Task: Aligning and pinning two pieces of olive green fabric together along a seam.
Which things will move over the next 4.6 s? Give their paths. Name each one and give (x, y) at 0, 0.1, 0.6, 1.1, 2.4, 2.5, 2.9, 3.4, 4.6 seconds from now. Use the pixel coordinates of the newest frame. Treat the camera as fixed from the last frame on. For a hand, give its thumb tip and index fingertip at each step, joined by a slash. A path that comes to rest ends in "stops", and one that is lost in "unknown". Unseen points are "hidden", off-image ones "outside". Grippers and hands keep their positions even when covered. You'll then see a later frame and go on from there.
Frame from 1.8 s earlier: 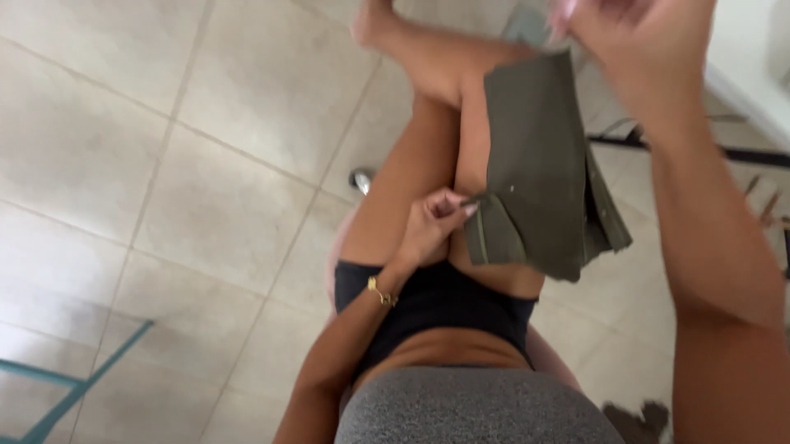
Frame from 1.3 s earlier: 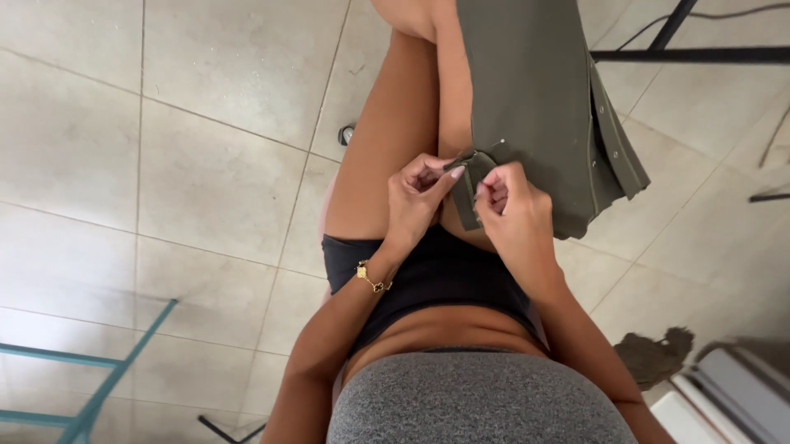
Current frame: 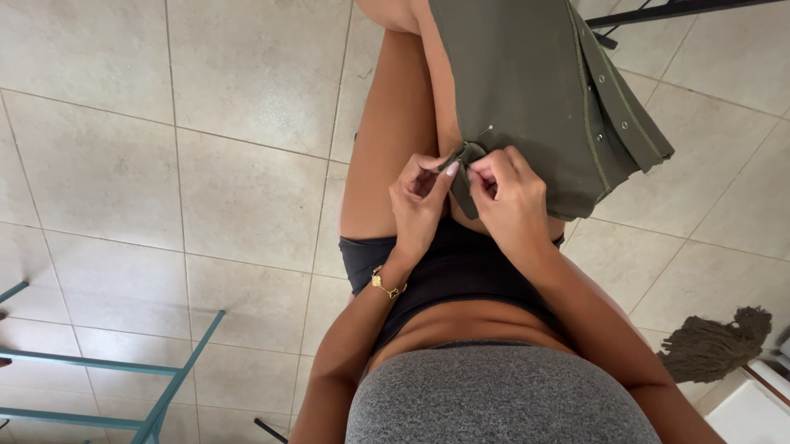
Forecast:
olive green fabric pieces: (533, 111) (532, 113) (531, 113) (529, 99) (520, 103) stops
sewing pin: (468, 170) (467, 174) (470, 183) hidden (481, 179) (483, 180) (479, 182) hidden (476, 180)
sewing pin: (488, 130) (488, 132) (490, 140) (502, 138) (514, 147) (497, 170) (482, 176) (499, 172) (486, 172)
left hand: (455, 165)/(452, 164) (449, 164)/(449, 163) (455, 163)/(449, 171) (479, 165)/(471, 148) (485, 159)/(472, 151) (485, 162)/(472, 152) (477, 156)/(470, 150) (491, 165)/(474, 155) (476, 154)/(472, 160)
right hand: (476, 170)/(478, 172) (474, 172)/(476, 173) (474, 176)/(477, 178) (496, 171)/(500, 165) (518, 148)/(520, 146) (509, 165)/(514, 164) (495, 176)/(501, 178) (515, 163)/(518, 166) (496, 183)/(497, 193)

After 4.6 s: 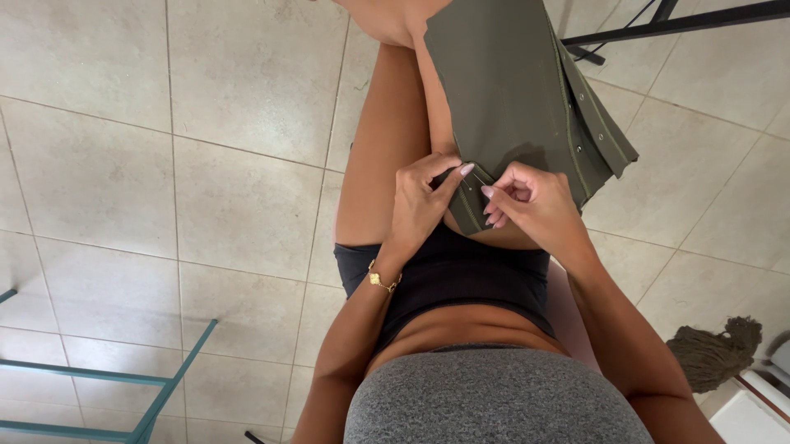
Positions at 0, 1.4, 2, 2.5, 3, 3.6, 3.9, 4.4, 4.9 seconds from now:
olive green fabric pieces: (512, 116) (513, 117) (513, 112) (510, 104) (512, 114) (520, 115) (519, 116) (507, 110) (505, 101)
sewing pin: hidden hidden hidden hidden hidden hidden outside (473, 63) (538, 116)
left hand: (469, 163)/(466, 168) (461, 166)/(459, 147) (457, 183)/(454, 171) (454, 179)/(449, 168) (452, 172)/(449, 171) (452, 171)/(452, 169) (452, 171)/(452, 168) (452, 172)/(448, 161) (448, 177)/(443, 165)
right hand: (489, 191)/(490, 201) (480, 185)/(484, 190) (482, 189)/(489, 189) (503, 141)/(502, 140) outside outside outside (501, 47)/(504, 46) (551, 123)/(550, 121)

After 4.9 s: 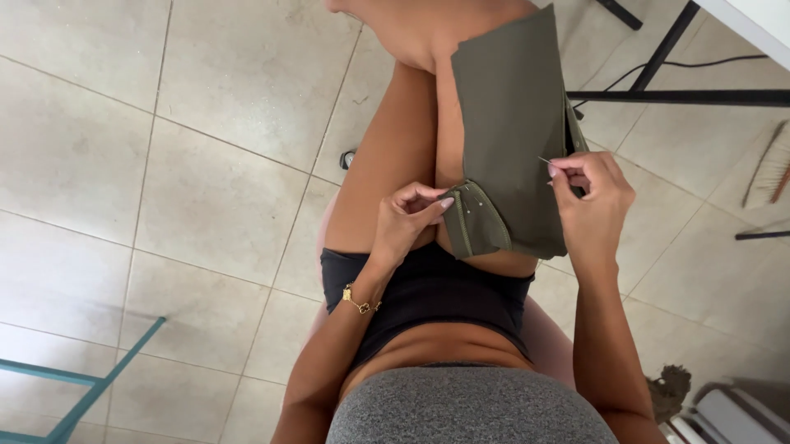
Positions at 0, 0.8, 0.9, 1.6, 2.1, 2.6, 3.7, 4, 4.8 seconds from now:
olive green fabric pieces: (512, 142) (522, 150) (522, 151) (525, 152) (524, 150) (525, 152) (501, 174) (521, 200) (531, 236)
sewing pin: (544, 160) (455, 216) (454, 217) (453, 217) (453, 212) (454, 217) hidden hidden hidden
left hand: (450, 204)/(446, 191) (449, 204)/(446, 193) (450, 205)/(447, 193) (453, 215)/(455, 206) (450, 207)/(446, 195) (452, 210)/(449, 200) (471, 192)/(446, 206) (473, 202)/(420, 208) (501, 201)/(473, 185)
right hand: (555, 169)/(555, 167) (459, 224)/(462, 220) (459, 225)/(463, 221) (458, 219)/(460, 222) (460, 217)/(461, 217) (461, 221)/(464, 218) (446, 43)/(445, 41) (558, 14)/(567, 6) (648, 94)/(653, 94)

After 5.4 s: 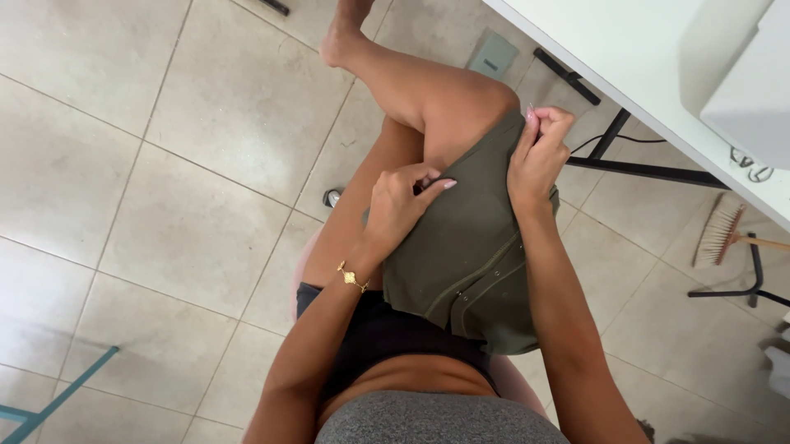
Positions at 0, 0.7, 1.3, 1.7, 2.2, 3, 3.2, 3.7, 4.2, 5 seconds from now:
olive green fabric pieces: (469, 241) (463, 236) (465, 236) (462, 231) (457, 234) (463, 222) (464, 222) (462, 223) (465, 214) (470, 214)
sewing pin: hidden (411, 207) hidden hidden hidden hidden hidden hidden (416, 226) (418, 232)
sewing pin: hidden hidden hidden hidden hidden (494, 99) (497, 102) (448, 183) stops
left hand: (453, 184)/(438, 186) (392, 92)/(389, 100) (455, 190)/(434, 178) (437, 199)/(418, 189) (432, 197)/(414, 197) (449, 190)/(430, 193) (449, 184)/(432, 199) (442, 181)/(438, 185) (436, 184)/(434, 180) (438, 183)/(438, 178)
right hand: (537, 114)/(540, 113) (531, 109)/(534, 112) (530, 105)/(534, 106) (490, 123)/(498, 119) (490, 127)/(497, 127) (500, 96)/(505, 105) (503, 98)/(507, 110) (455, 176)/(460, 176) (454, 186)/(449, 186) (458, 194)/(449, 190)

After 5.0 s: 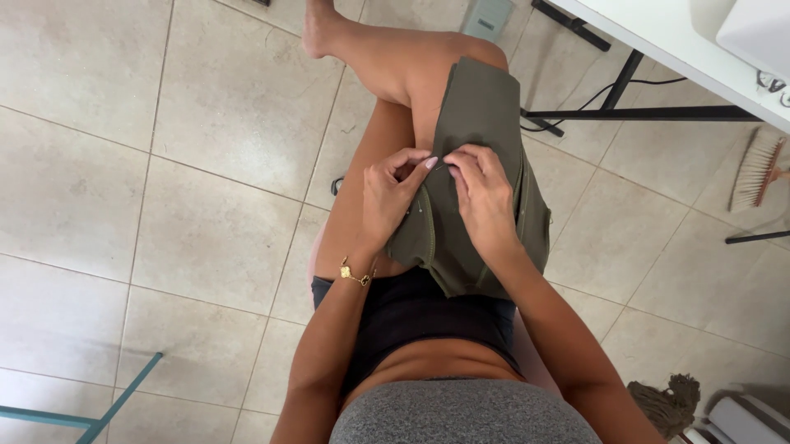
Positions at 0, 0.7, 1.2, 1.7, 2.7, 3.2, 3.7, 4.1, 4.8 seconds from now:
olive green fabric pieces: (472, 185) (471, 186) (472, 187) (474, 185) (472, 190) (479, 194) (482, 200) (476, 211) (472, 210)
left hand: (434, 157)/(434, 152) (428, 157)/(428, 153) (434, 158)/(433, 152) (431, 163)/(427, 148) (430, 165)/(425, 149) (462, 121)/(451, 128) (449, 113)/(447, 123) (445, 113)/(449, 117) (445, 115)/(445, 124)
right hand: (457, 165)/(446, 162) (455, 162)/(452, 168) (459, 166)/(452, 169) (455, 169)/(456, 163) (449, 170)/(470, 168) (452, 175)/(469, 166) outside outside outside

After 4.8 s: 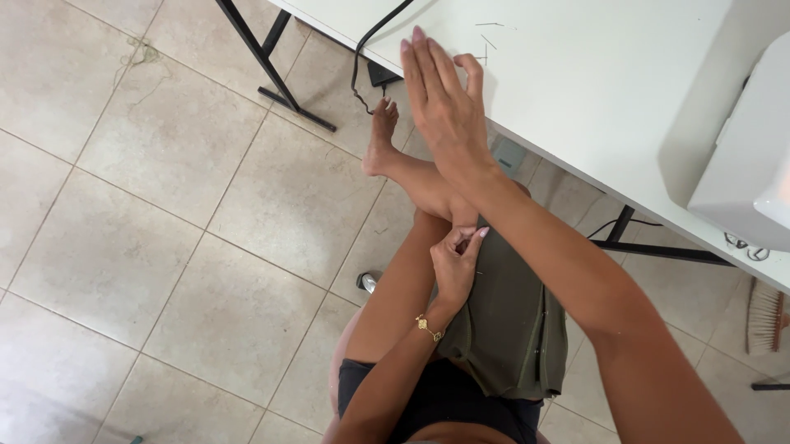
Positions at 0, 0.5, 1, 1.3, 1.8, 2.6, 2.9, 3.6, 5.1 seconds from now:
sewing pin: hidden hidden (482, 203) (495, 240) (497, 241) (486, 250) (489, 251) (483, 249) (481, 252)
left hand: (483, 230)/(483, 237) (484, 231)/(483, 236) (489, 238)/(481, 241) (488, 241)/(482, 241) (485, 249)/(475, 258) (478, 250)/(478, 244) (476, 246)/(474, 240) (471, 250)/(469, 234) (469, 251)/(473, 235)
right hand: (430, 74)/(407, 43) (417, 64)/(412, 76) (481, 202)/(481, 195) (500, 237)/(500, 234) (502, 239)/(501, 233) (496, 252)/(494, 255) (498, 251)/(495, 250) (513, 236)/(511, 226) (539, 149)/(534, 164)

